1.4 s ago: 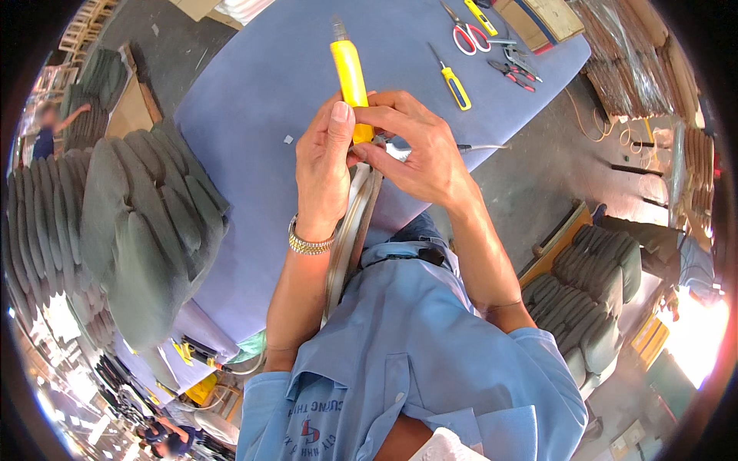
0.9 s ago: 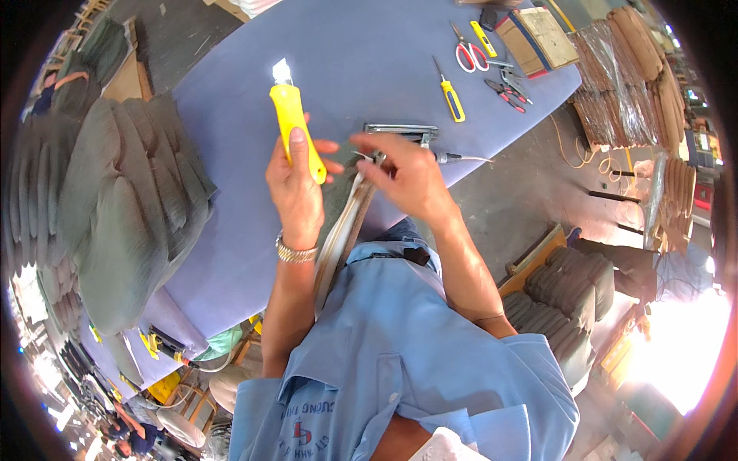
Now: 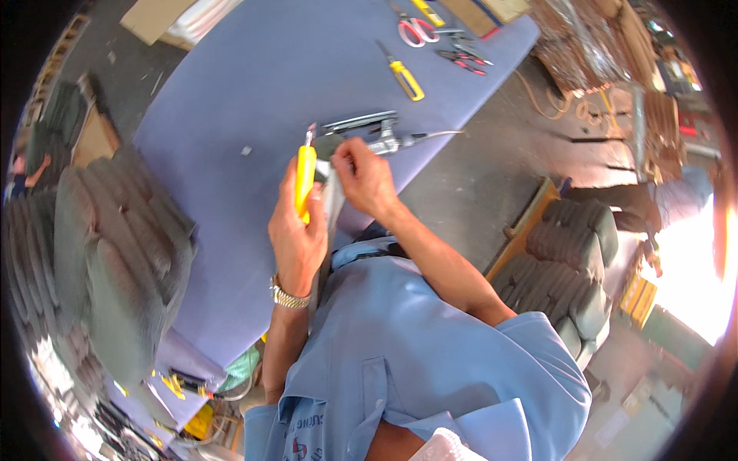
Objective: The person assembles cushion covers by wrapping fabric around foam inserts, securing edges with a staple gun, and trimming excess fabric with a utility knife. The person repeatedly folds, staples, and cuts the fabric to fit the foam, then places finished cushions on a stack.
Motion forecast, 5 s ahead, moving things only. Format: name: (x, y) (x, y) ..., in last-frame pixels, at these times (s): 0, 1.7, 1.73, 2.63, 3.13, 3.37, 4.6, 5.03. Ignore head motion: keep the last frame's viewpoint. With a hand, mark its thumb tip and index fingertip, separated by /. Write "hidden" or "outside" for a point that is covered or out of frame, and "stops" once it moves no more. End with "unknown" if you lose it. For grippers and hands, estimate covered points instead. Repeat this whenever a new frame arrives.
yellow utility knife: (306, 175) (312, 192) (312, 192) (307, 211) (312, 209) (310, 211) hidden hidden
green fabric cushion: (329, 202) (309, 212) (309, 212) (316, 225) (314, 225) (313, 230) stops
left hand: (310, 189)/(296, 160) (314, 214)/(304, 181) (314, 215)/(303, 182) (310, 229)/(290, 201) stops
right hand: (335, 159)/(340, 155) (330, 168)/(337, 167) (330, 168)/(337, 167) (338, 172)/(345, 157) (350, 175)/(351, 166) (387, 170)/(389, 168) (427, 217)/(423, 217) (426, 215)/(420, 215)

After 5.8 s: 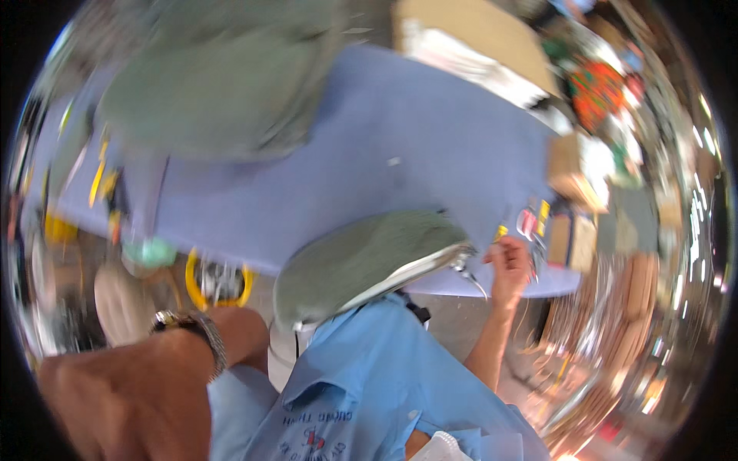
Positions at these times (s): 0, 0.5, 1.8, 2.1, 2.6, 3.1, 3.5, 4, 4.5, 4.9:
yellow utility knife: hidden (130, 394) (484, 220) (472, 219) stops
green fabric cushion: (369, 263) (369, 263) (371, 242) (375, 250) (366, 257) (370, 220) (379, 175) stops
right hand: (493, 246)/(497, 240) (270, 317)/(252, 294) (487, 231)/(498, 214) (441, 221)/(438, 202) (431, 225)/(429, 207) (451, 146)/(445, 136) (457, 140)/(455, 131) (434, 241)/(429, 238) (402, 246)/(396, 236) (404, 278)/(398, 268)

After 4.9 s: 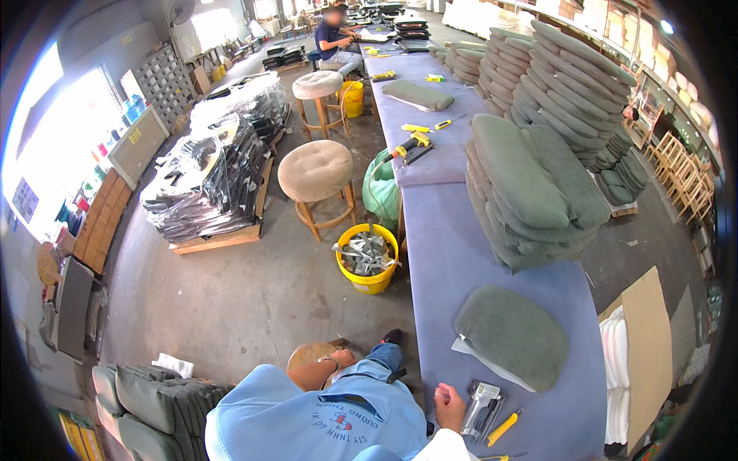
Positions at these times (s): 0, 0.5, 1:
left hand: (356, 361)/(350, 359) (362, 327)/(353, 326) (270, 276)/(274, 285)
right hand: (436, 391)/(440, 385) (424, 320)/(424, 314) (344, 231)/(345, 232)

